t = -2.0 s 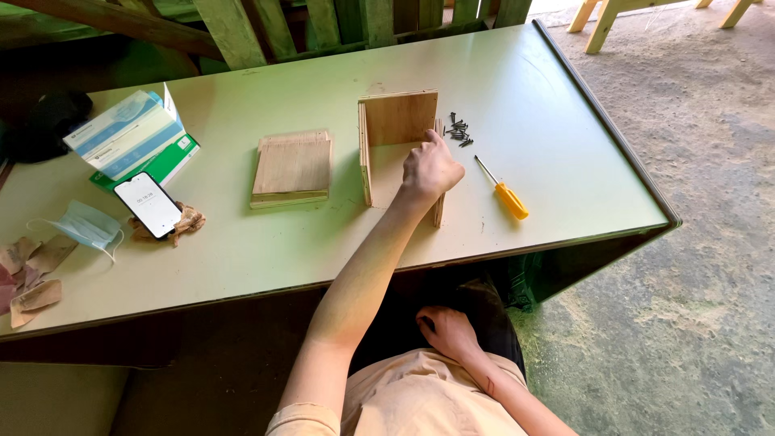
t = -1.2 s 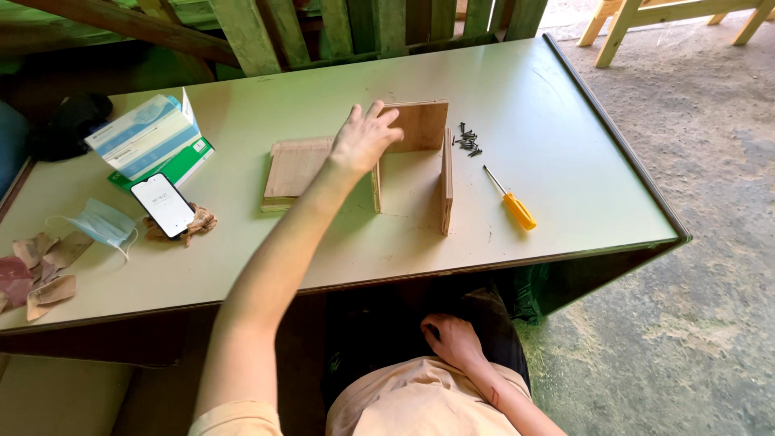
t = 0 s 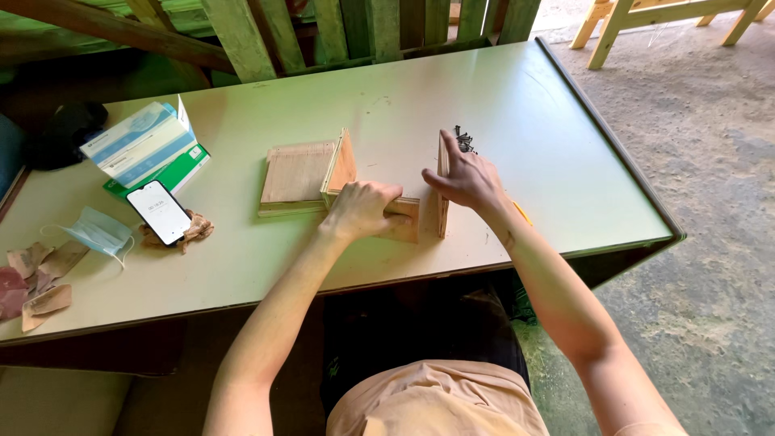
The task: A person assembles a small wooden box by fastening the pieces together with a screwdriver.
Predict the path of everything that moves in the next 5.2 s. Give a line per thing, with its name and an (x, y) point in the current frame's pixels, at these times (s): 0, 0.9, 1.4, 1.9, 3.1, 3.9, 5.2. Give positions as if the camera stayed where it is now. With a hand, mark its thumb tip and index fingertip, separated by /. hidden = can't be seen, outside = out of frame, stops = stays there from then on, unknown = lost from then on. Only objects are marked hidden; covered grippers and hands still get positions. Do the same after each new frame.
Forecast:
single plywood panel: (443, 190) (427, 198) (427, 191) (434, 186) (429, 193) (427, 192) (447, 169)
right hand: (425, 168)/(444, 134) (429, 173)/(427, 140) (428, 182)/(422, 144) (439, 182)/(426, 143) (431, 182)/(413, 147) (429, 186)/(412, 145) (467, 186)/(475, 150)

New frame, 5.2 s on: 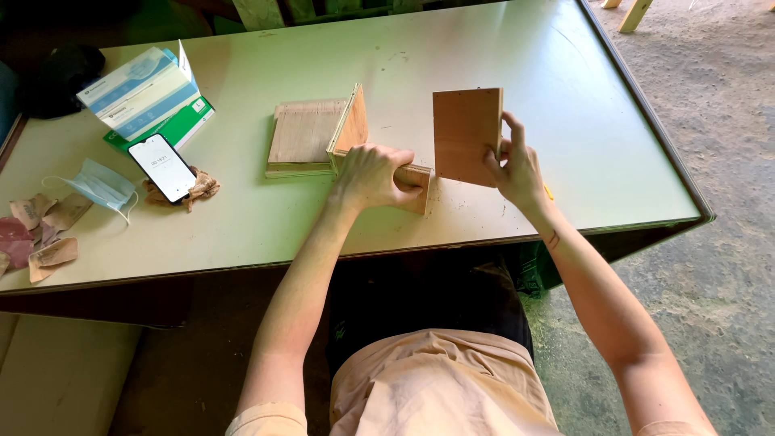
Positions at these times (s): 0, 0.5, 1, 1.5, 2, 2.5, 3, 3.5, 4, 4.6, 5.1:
single plywood panel: (466, 136) (472, 162) (457, 146) (457, 156) (433, 163) (423, 161) (422, 160) (433, 163) stops
left hand: (423, 197)/(399, 174) (422, 198)/(400, 176) (417, 197)/(401, 175) (423, 198)/(401, 174) (419, 199)/(403, 175) (418, 199)/(403, 175) (417, 201)/(403, 177) (414, 202)/(406, 178) (426, 198)/(436, 166) stops
right hand: (488, 155)/(500, 115) (483, 185)/(505, 167) (466, 148)/(477, 150) (481, 156)/(480, 167) (442, 164)/(447, 175) (431, 157)/(426, 164) (435, 156)/(424, 155) (432, 159)/(441, 153) (441, 155)/(451, 150) (499, 122)/(496, 115) (497, 127)/(492, 124)

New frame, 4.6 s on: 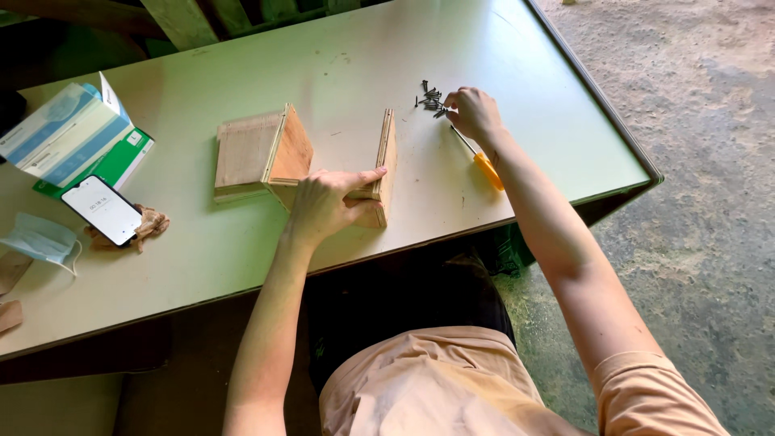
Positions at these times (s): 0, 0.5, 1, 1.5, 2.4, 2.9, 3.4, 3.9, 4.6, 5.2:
black screw: hidden (438, 117) (404, 171) (399, 188) (405, 184) (398, 190) (405, 185) (406, 184) (397, 187) (398, 185)
left hand: (381, 206)/(385, 171) (383, 204)/(386, 166) (387, 202)/(389, 164) (391, 205)/(393, 168) (401, 203)/(399, 168) (398, 205)/(398, 168) (397, 205)/(396, 169) (397, 205)/(396, 170) (396, 203)/(393, 169) (370, 208)/(350, 192)
right hand: (450, 113)/(446, 106) (449, 118)/(443, 115) (417, 174)/(408, 170) (408, 192)/(406, 189) (413, 177)/(410, 194) (403, 186)/(407, 207) (425, 178)/(425, 166) (437, 187)/(426, 175) (400, 179)/(408, 197) (403, 184)/(407, 192)

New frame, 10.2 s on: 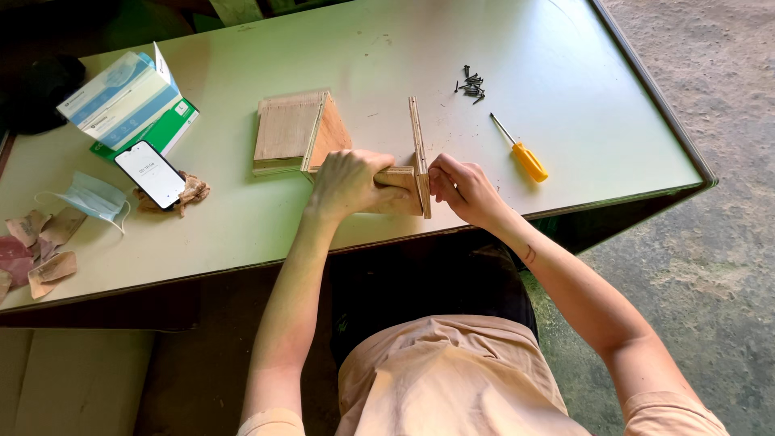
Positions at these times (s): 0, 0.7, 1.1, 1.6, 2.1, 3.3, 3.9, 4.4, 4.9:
L-shaped joined wooden panels: (322, 148) (321, 157) (322, 164) (322, 163) (321, 163) (319, 155) stops
yellow-handled screwdriver: (522, 153) (522, 153) (522, 153) (522, 153) (522, 153) (508, 183) (497, 186) stops
left hand: (407, 197)/(385, 179) (409, 195)/(390, 180) (410, 200)/(401, 182) stops
right hand: (437, 172)/(431, 183) (437, 176)/(433, 183) (433, 170)/(439, 205) (432, 168)/(443, 200) (433, 174)/(438, 188) (506, 188)/(498, 178) (496, 189)/(487, 184) (496, 184)/(497, 173) (491, 188)/(487, 180)

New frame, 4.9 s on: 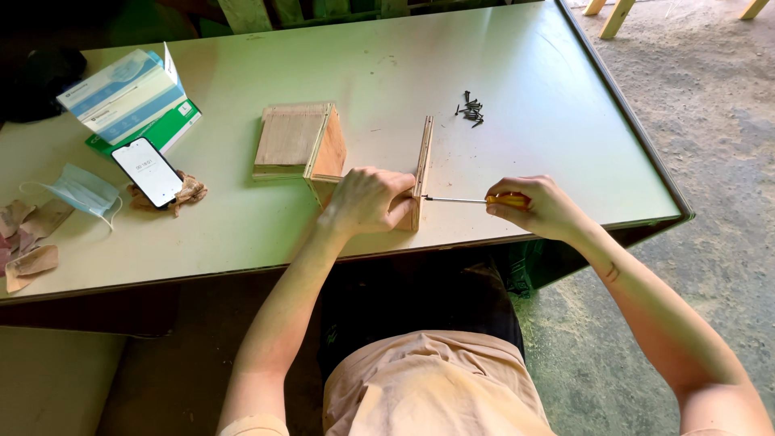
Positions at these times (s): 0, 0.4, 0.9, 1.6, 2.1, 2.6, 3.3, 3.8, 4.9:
yellow-handled screwdriver: (494, 201) (497, 199) (496, 203) (493, 200) (495, 198) (492, 199) (504, 180) stops
black screw: (425, 197) (424, 195) (425, 195) (426, 196) (427, 195) (428, 194) (429, 187) (430, 180) (425, 184)
black screw: hidden hidden hidden hidden hidden hidden hidden (479, 120) (426, 200)
left hand: (414, 208)/(402, 199) (412, 206)/(406, 192) (413, 206)/(404, 193) (416, 206)/(404, 194) (416, 205)/(409, 193) (417, 205)/(408, 192) (414, 203)/(407, 187) (410, 200)/(407, 179) (402, 203)/(409, 178)
right hand: (489, 208)/(486, 200) (496, 207)/(493, 198) (496, 207)/(491, 205) (490, 210)/(490, 211) (491, 202)/(495, 203) (492, 197)/(495, 213) (491, 165)/(493, 158) (481, 129)/(482, 129) (433, 201)/(427, 197)

